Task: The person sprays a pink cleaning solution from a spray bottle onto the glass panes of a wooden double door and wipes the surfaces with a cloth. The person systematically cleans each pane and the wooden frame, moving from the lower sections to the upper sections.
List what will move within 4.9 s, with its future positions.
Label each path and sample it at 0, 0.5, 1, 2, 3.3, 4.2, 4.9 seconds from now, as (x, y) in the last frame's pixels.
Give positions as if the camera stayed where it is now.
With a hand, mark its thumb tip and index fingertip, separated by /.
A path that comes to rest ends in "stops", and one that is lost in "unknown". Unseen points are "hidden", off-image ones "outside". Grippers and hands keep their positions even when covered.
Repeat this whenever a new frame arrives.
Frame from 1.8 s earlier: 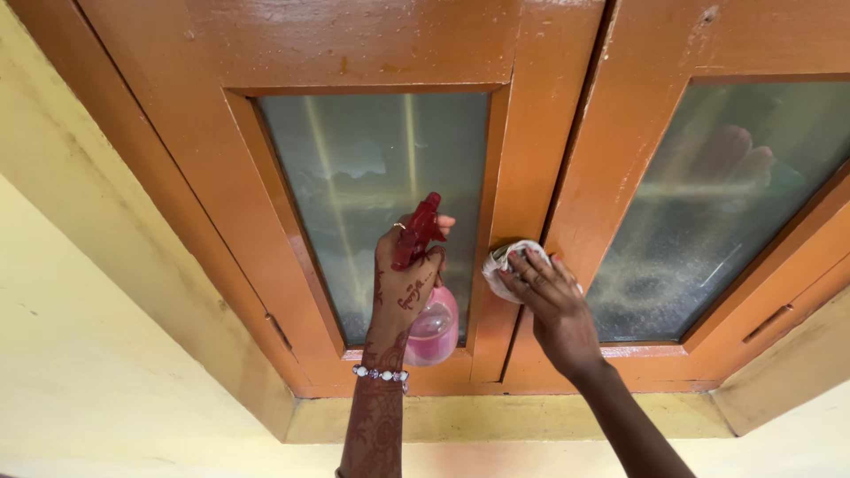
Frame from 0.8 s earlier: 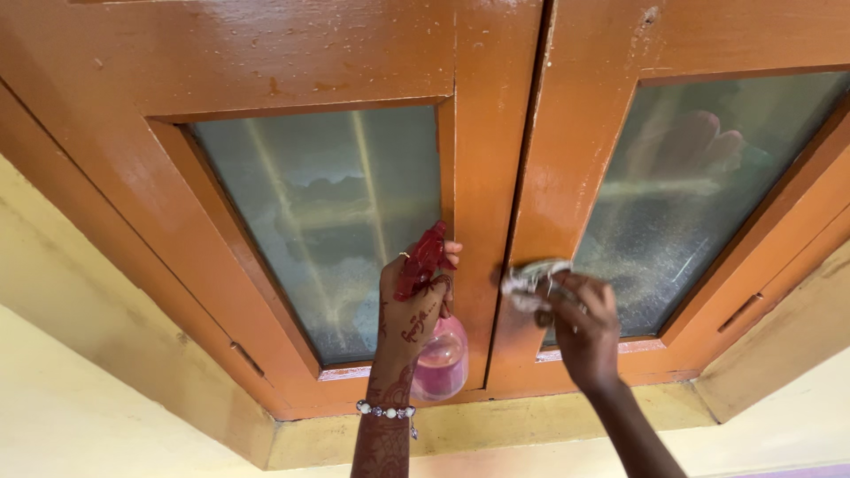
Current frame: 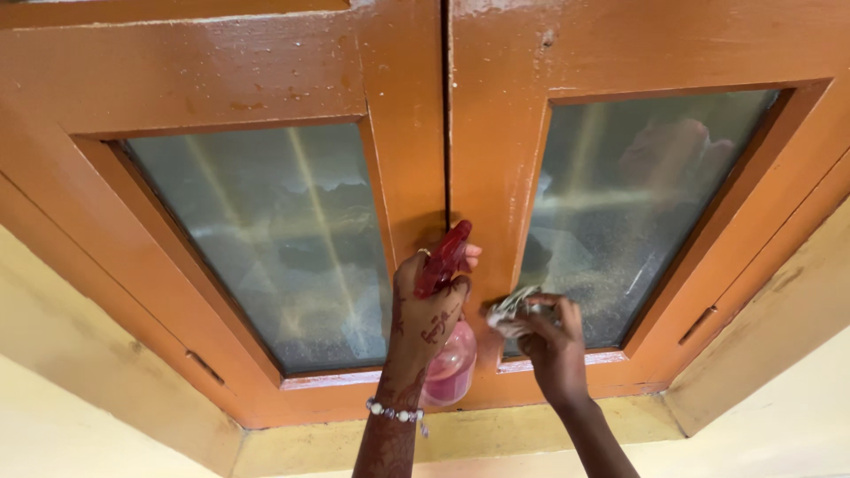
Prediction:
pink spray bottle with red trigger: (450, 339) (551, 346) (564, 319) (525, 275) (542, 285) (508, 288) (500, 293)
crumpled white cloth: (518, 312) (644, 271) (692, 161) (628, 163) (599, 193) (610, 144) (570, 186)
left hand: (461, 276)/(469, 247) (566, 278)/(571, 263) (571, 249)/(576, 232) (531, 202)/(521, 138) (534, 211)/(539, 159) (479, 229)/(480, 170) (495, 223)/(499, 169)
right hand: (523, 334)/(510, 313) (664, 301)/(647, 271) (712, 201)/(695, 160) (623, 199)/(604, 168) (642, 218)/(585, 203) (641, 175)/(603, 154) (607, 210)/(559, 200)

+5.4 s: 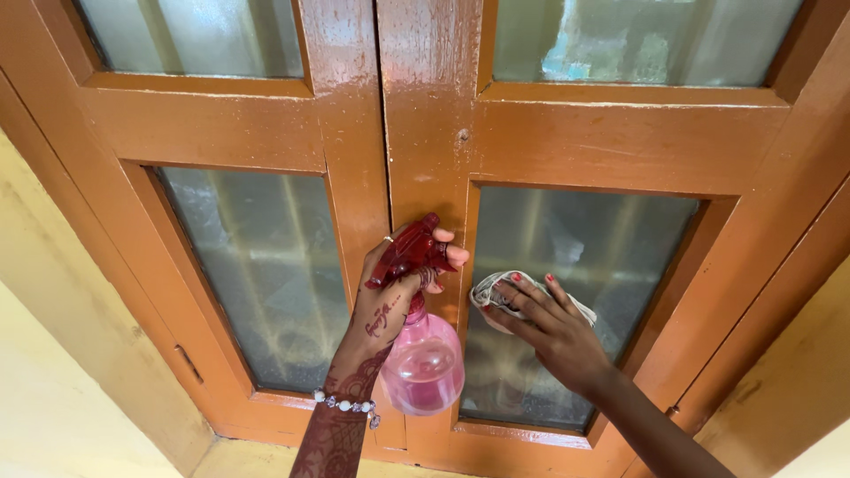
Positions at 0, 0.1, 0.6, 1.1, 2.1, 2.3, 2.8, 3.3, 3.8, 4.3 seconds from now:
pink spray bottle with red trigger: (420, 335) (423, 332) (420, 336) (426, 332) (439, 340) (449, 335) (474, 314) (441, 303) (459, 271) (485, 227)
crumpled white cloth: (510, 299) (509, 294) (526, 269) (536, 231) (565, 249) (558, 283) (615, 247) (562, 248) (614, 141) (630, 53)
left hand: (430, 266)/(443, 232) (430, 265)/(444, 232) (441, 266)/(447, 236) (450, 264)/(456, 234) (462, 271)/(463, 241) (465, 268)/(466, 229) (498, 243)/(499, 216) (461, 229)/(461, 195) (494, 188)/(491, 143) (534, 116)/(539, 90)
right hand: (544, 328)/(489, 307) (545, 318)/(490, 303) (549, 294)/(502, 279) (570, 266)/(526, 243) (601, 286)/(552, 257) (594, 309)/(538, 288) (624, 277)/(594, 250) (548, 280)/(540, 243) (627, 192)/(586, 156) (643, 118)/(606, 50)

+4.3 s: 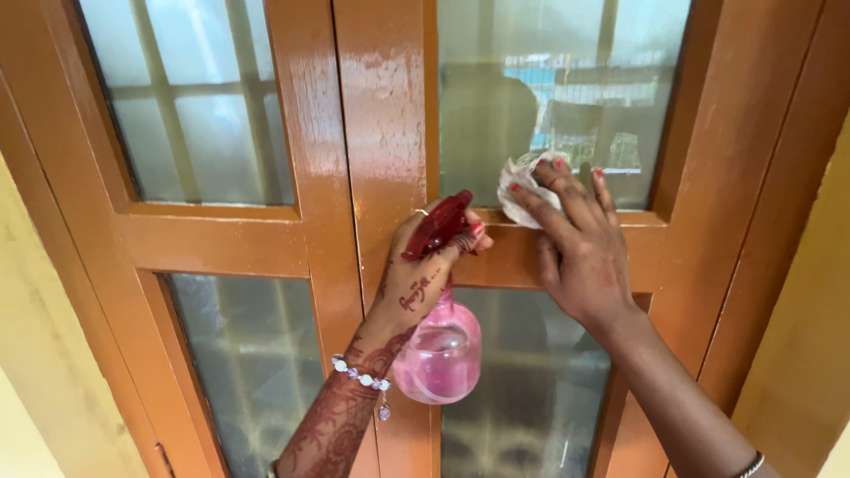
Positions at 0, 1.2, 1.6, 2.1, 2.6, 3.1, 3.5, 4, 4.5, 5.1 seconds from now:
pink spray bottle with red trigger: (437, 321) (392, 306) (426, 332) (400, 375) (340, 347) (344, 336) (331, 331) (278, 329) (220, 326) (219, 348)
crumpled white cloth: (534, 189) (494, 209) (616, 198) (613, 200) (455, 225) (553, 248) (599, 225) (385, 273) (362, 166) (330, 303)
left hand: (471, 232)/(474, 212) (437, 203)/(444, 198) (493, 233)/(499, 218) (468, 279)/(462, 261) (363, 245)/(375, 240) (354, 235)/(369, 220) (342, 231)/(354, 214) (288, 233)/(295, 210) (235, 230)/(247, 208) (231, 241)/(249, 226)
right hand: (554, 234)/(515, 188) (501, 258)/(468, 208) (622, 248)/(596, 190) (606, 242)/(592, 194) (471, 275)/(438, 222) (567, 309)/(536, 246) (570, 271)/(579, 207) (396, 319)/(363, 268) (389, 225)/(334, 164) (371, 333)/(306, 303)

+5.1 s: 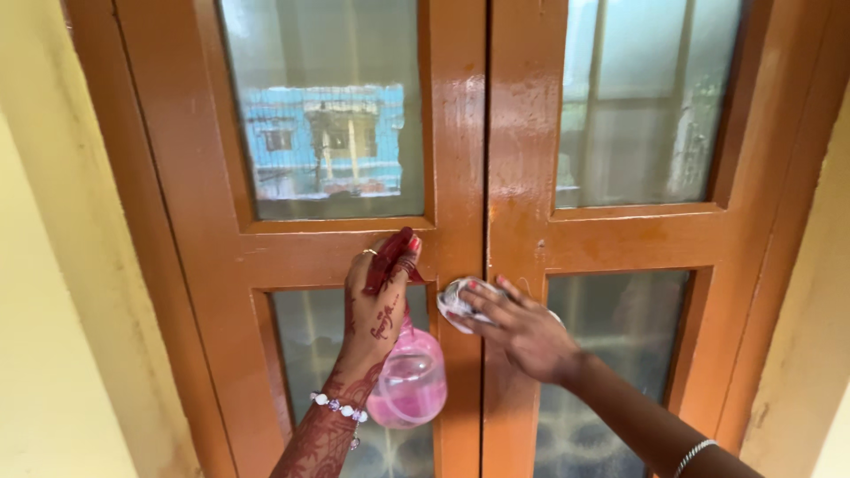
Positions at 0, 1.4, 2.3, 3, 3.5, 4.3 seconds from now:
pink spray bottle with red trigger: (404, 351) (408, 164) (409, 120) (381, 116) (388, 96) (393, 27)
crumpled white cloth: (469, 304) (512, 7) outside (460, 26) (460, 16) outside
left hand: (412, 249)/(410, 238) (415, 28)/(432, 32) outside/(443, 10) outside/(398, 14) outside outside
right hand: (507, 327)/(452, 306) (513, 51)/(494, 4) outside (470, 72)/(440, 31) (469, 64)/(441, 18) outside

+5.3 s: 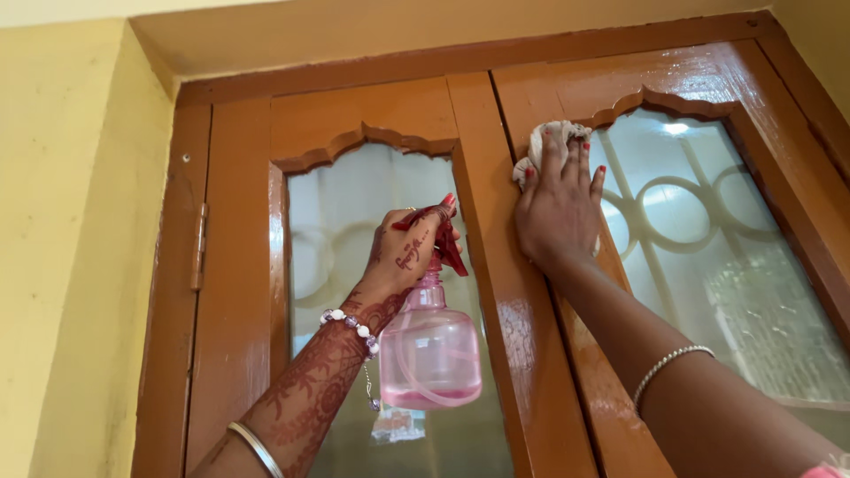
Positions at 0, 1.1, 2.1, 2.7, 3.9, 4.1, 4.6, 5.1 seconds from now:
pink spray bottle with red trigger: (428, 329) (462, 424) outside outside outside outside (387, 446) (375, 404)
crumpled white cloth: (552, 151) (579, 266) (599, 412) (547, 471) outside (481, 413) (443, 247) (439, 249)
left hand: (450, 202)/(451, 240) (472, 280)/(482, 314) (497, 345)/(509, 365) (467, 352)/(481, 360) (445, 376)/(456, 384) (437, 364)/(450, 377) (403, 307)/(411, 312) (380, 268)/(384, 310)
right hand: (534, 168)/(555, 126) (548, 300)/(579, 244) (575, 464)/(582, 394) outside/(524, 466) outside (494, 465)/(460, 412) (437, 292)/(428, 244) (440, 286)/(426, 243)

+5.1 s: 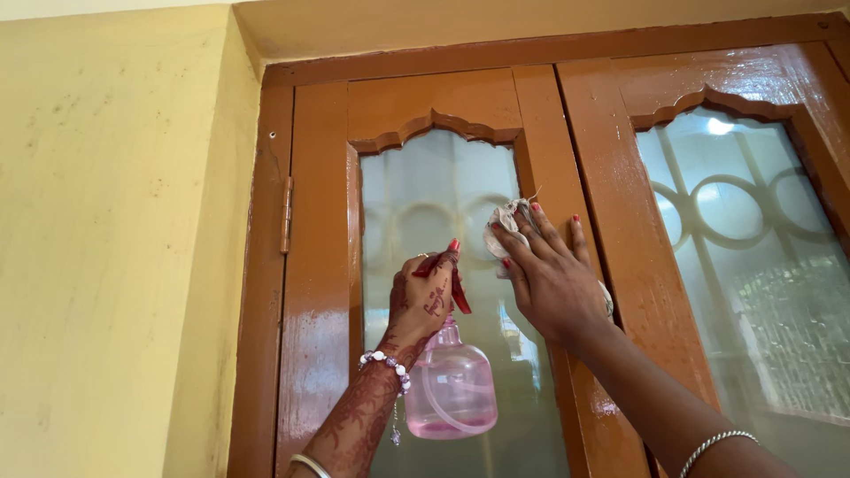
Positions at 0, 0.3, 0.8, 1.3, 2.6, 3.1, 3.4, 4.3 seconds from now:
pink spray bottle with red trigger: (448, 362) (428, 334) (420, 299) (421, 286) (373, 232) (340, 276) (313, 317) (379, 467)
crumpled white cloth: (510, 230) (509, 228) (506, 227) (519, 202) (540, 171) (546, 189) (537, 226) (583, 303)
left hand: (457, 244)/(456, 282) (437, 219)/(439, 253) (415, 179)/(420, 210) (426, 165)/(434, 193) (355, 110)/(364, 152) (334, 154)/(347, 187) (330, 189)/(337, 227) (397, 314)/(401, 343)
right hand: (509, 263)/(497, 224) (509, 262)/(497, 224) (509, 264)/(496, 224) (514, 234)/(509, 192) (510, 202)/(536, 147) (533, 222)/(535, 178) (539, 264)/(527, 213) (588, 349)/(568, 286)

